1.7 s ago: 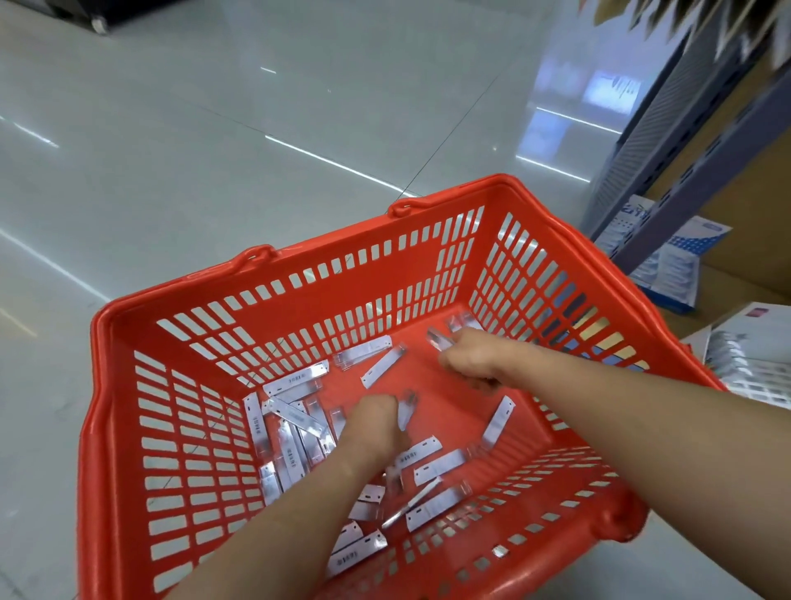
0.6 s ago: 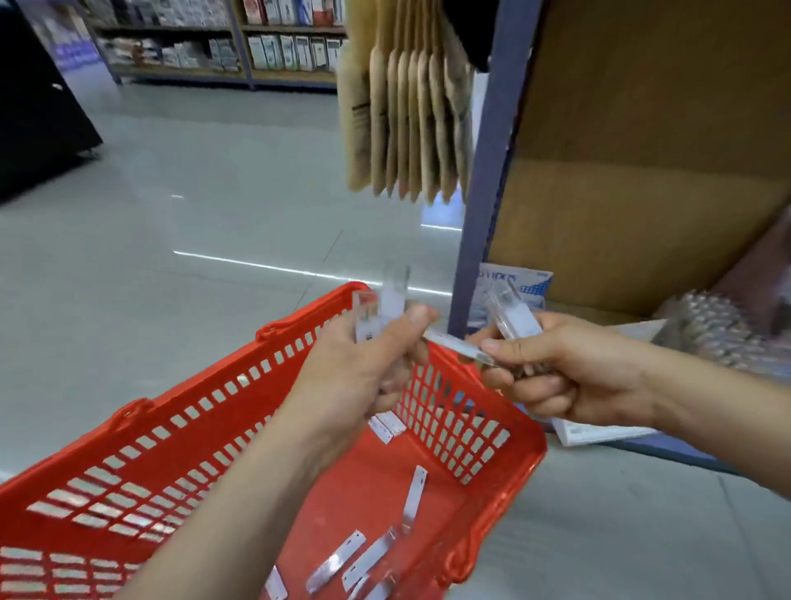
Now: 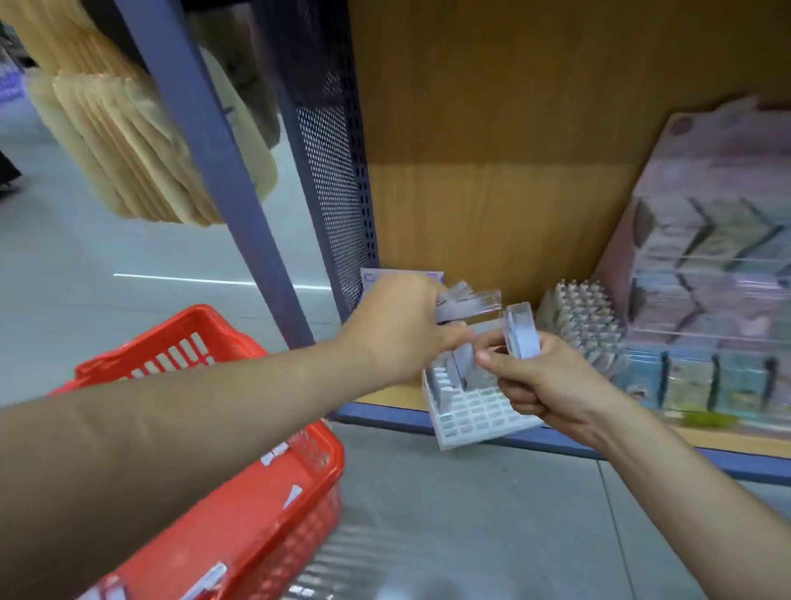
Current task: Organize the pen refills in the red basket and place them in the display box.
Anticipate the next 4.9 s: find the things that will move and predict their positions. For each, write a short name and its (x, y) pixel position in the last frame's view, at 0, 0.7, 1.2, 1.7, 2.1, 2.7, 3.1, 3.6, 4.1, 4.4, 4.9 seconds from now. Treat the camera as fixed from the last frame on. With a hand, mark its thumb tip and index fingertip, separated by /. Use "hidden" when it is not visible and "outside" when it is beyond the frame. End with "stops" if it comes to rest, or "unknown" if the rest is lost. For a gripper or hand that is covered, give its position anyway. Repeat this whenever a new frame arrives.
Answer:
clear and white refill case: (482, 339) (481, 374) (463, 375) (458, 373) (457, 379) (459, 375) (460, 372) stops
clear and white refill case: (514, 333) (524, 358) (498, 351) (494, 359) (489, 357) (498, 379) (502, 357) (486, 373) (471, 375) stops
clear and white refill case: (525, 332) (526, 358) (501, 353) (496, 361) (492, 360) (509, 384) (538, 361) (513, 365) (496, 362) stops
clear and white refill case: (468, 306) (432, 356) (423, 370) (442, 354) (439, 353) (451, 349) (451, 370) (429, 372) (430, 374) (447, 359) (447, 356)
clear and white refill case: (455, 294) (419, 360) (411, 374) (429, 357) (426, 353) (436, 351) (432, 372) (413, 380) (415, 379) (435, 361) (429, 357)
left hand: (471, 325)/(430, 337) (446, 360)/(447, 370) (445, 378)/(440, 387) (458, 363)/(455, 367) (456, 363)/(450, 366) (469, 351)/(472, 360) (470, 377)/(470, 384) (449, 373)/(443, 388) (448, 374)/(446, 379) (466, 362)/(463, 363) (463, 367)/(461, 368)
right hand: (473, 359)/(472, 356) (491, 359)/(491, 369) (467, 362)/(468, 370) (457, 369)/(465, 371) (456, 365)/(459, 370) (487, 373)/(464, 381) (507, 360)/(513, 360) (493, 352)/(490, 370) (470, 355)/(470, 373) (462, 360)/(464, 371) (466, 365)/(463, 368)

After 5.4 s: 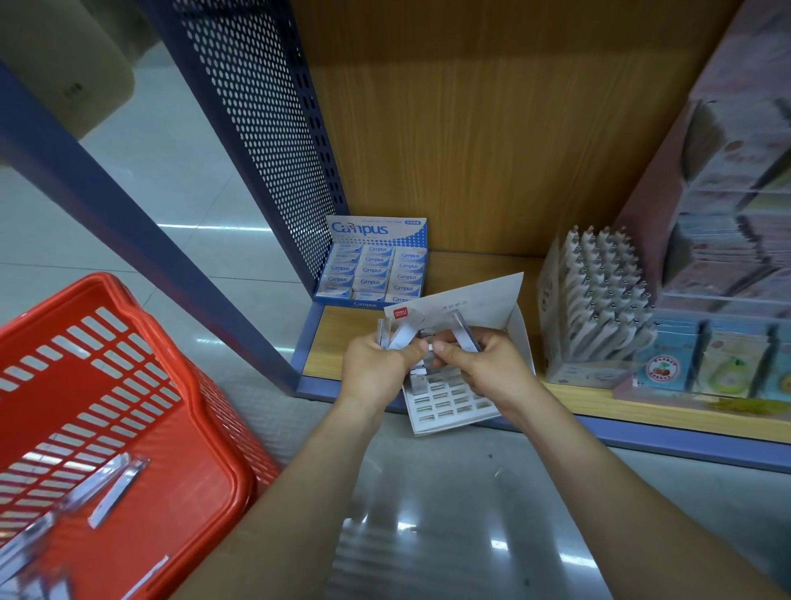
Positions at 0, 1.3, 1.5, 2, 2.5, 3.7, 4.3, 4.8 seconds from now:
clear and white refill case: (462, 334) (464, 332) (470, 336) (471, 337) (480, 375) (455, 353) (443, 354) (437, 367)
clear and white refill case: (404, 334) (400, 334) (402, 331) (401, 335) (438, 373) (390, 355) (394, 345) (387, 345)
clear and white refill case: (384, 333) (383, 335) (385, 333) (382, 335) (410, 381) (372, 359) (382, 346) (372, 351)
left hand: (426, 339)/(421, 341) (431, 346)/(421, 333) (436, 344)/(417, 334) (424, 332)/(411, 336) (463, 377)/(458, 399) (413, 361)/(409, 363) (434, 348)/(416, 364) (415, 351)/(409, 358)
right hand: (438, 344)/(431, 339) (435, 340)/(433, 345) (437, 342)/(437, 346) (443, 340)/(441, 347) (484, 343)/(449, 345) (445, 352)/(441, 354) (438, 349)/(437, 346) (420, 367)/(425, 363)

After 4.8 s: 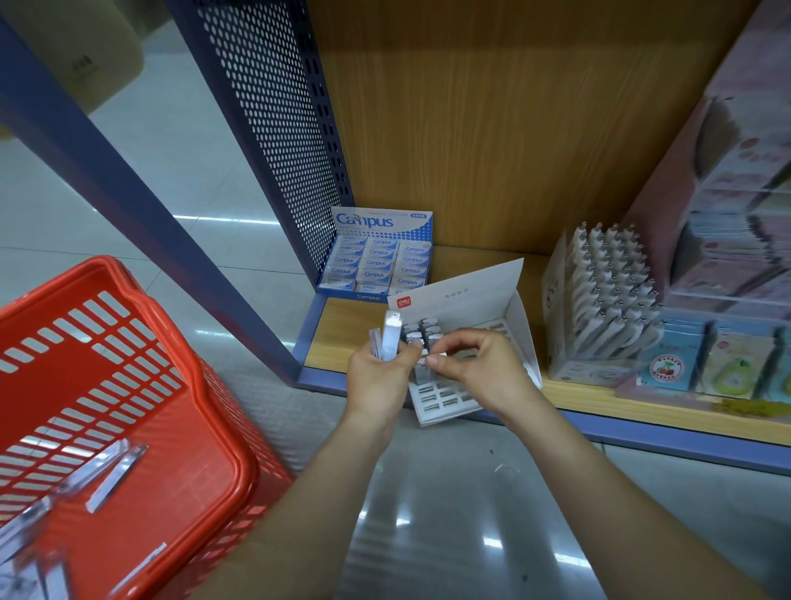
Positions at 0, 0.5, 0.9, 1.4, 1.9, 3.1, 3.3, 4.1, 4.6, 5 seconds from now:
clear and white refill case: (391, 336) (397, 336) (391, 340) (451, 356) (464, 354) (500, 332) (475, 312) (458, 323) (446, 322) (450, 323)
clear and white refill case: (376, 343) (379, 342) (372, 345) (385, 364) (400, 386) (418, 354) (422, 336) (427, 315) (423, 323) (408, 313)
left hand: (419, 343)/(413, 350) (422, 344)/(414, 347) (405, 341)/(408, 351) (424, 363)/(430, 369) (416, 342)/(429, 340) (411, 339)/(421, 317) (416, 321)/(417, 299) (423, 309)/(429, 290) (417, 317)/(419, 297) (402, 305)/(402, 289)
right hand: (424, 359)/(429, 355) (432, 344)/(447, 342) (451, 333)/(456, 337) (463, 345)/(465, 340) (451, 369)/(443, 356) (490, 316)/(476, 317) (474, 315)/(472, 302) (455, 309)/(448, 317) (434, 307)/(441, 322) (447, 300)/(448, 321)

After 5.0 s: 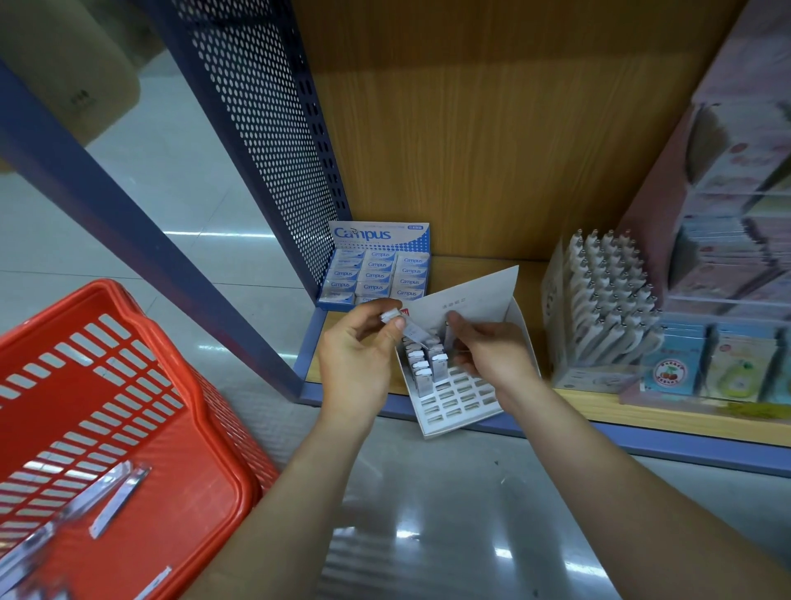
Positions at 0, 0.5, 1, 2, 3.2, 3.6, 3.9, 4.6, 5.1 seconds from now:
white slotted display box: (460, 361) (460, 361) (460, 361) (460, 361) (452, 354) (420, 375) (417, 373) (422, 376) (433, 359)
clear and white refill case: (408, 327) (403, 309) (450, 338) (460, 336) (440, 343) (411, 360) (410, 358) (415, 361) hidden
left hand: (401, 319)/(401, 303) (408, 310)/(409, 294) (455, 335)/(461, 316) (427, 377)/(435, 348) (430, 371)/(442, 323) (389, 388)/(404, 347) (386, 391)/(406, 341) (388, 371)/(391, 329) (31, 412)/(110, 384)
right hand: (447, 312)/(448, 332) (450, 308)/(450, 332) (460, 322)/(454, 329) (468, 315)/(470, 318) (444, 362)/(437, 328) (416, 349)/(411, 347) (412, 347)/(415, 348) (428, 336)/(428, 337) (216, 391)/(191, 407)

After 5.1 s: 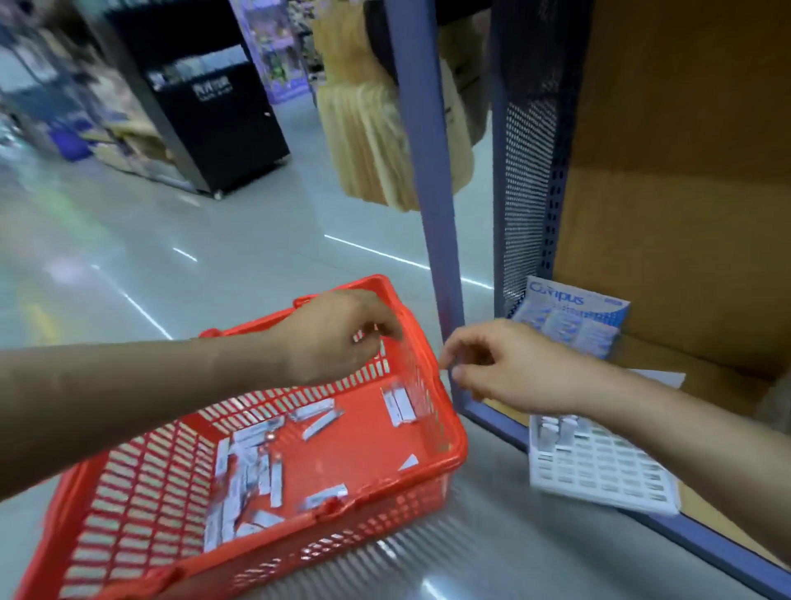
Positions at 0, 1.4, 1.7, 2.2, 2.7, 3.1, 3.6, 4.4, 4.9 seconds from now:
bunch of white refill cases: (251, 470) (279, 455) (278, 460) (265, 460) (259, 450) (230, 419) (271, 299) (586, 403) (540, 417)
clear and white refill case: hidden hidden hidden (310, 435) (288, 405) (271, 385) (316, 286) (639, 404) (597, 418)
clear and white refill case: hidden hidden hidden hidden (326, 428) (334, 400) (398, 347) (709, 503) (643, 435)
left hand: (375, 340)/(402, 341) (298, 484)/(278, 431) (294, 487)/(279, 443) (282, 467)/(277, 438) (278, 426)/(282, 430) (272, 374)/(285, 390) (342, 309)/(338, 301) (602, 418)/(590, 412) (553, 418)/(545, 416)
right hand: (460, 368)/(445, 372) (311, 429)/(309, 414) (318, 451)/(318, 423) (334, 431)/(341, 432) (317, 420)/(299, 423) (305, 389)/(285, 390) (340, 305)/(347, 305) (643, 393)/(635, 389) (598, 413)/(600, 402)

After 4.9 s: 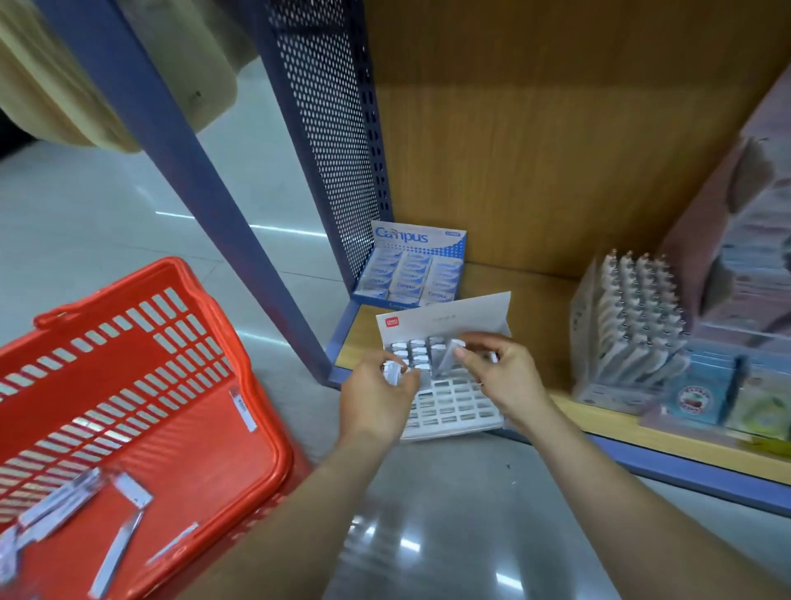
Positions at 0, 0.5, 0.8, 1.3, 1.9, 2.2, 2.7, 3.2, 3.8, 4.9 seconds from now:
bunch of white refill cases: (393, 372) (411, 343) (417, 344) (379, 363) (405, 369) (428, 398) (377, 387) (376, 377) (398, 364) (424, 398)
clear and white refill case: (493, 359) hidden hidden hidden (487, 393) (478, 380) (475, 355) (451, 366) (437, 366) hidden
left hand: (412, 367)/(403, 368) (435, 336)/(430, 350) (435, 347)/(434, 352) (402, 359)/(397, 366) (435, 362)/(424, 370) (466, 405)/(455, 401) (406, 375)/(399, 383) (403, 367)/(390, 378) (420, 357)/(413, 362) (417, 335)/(436, 349)
right hand: (454, 349)/(454, 338) (443, 352)/(436, 341) (443, 365)/(436, 356) (430, 346)/(452, 355) (487, 327)/(475, 346) (483, 329)/(470, 333) (474, 351)/(478, 343) (448, 346)/(452, 353) (424, 362)/(449, 360) (424, 383)/(411, 386)

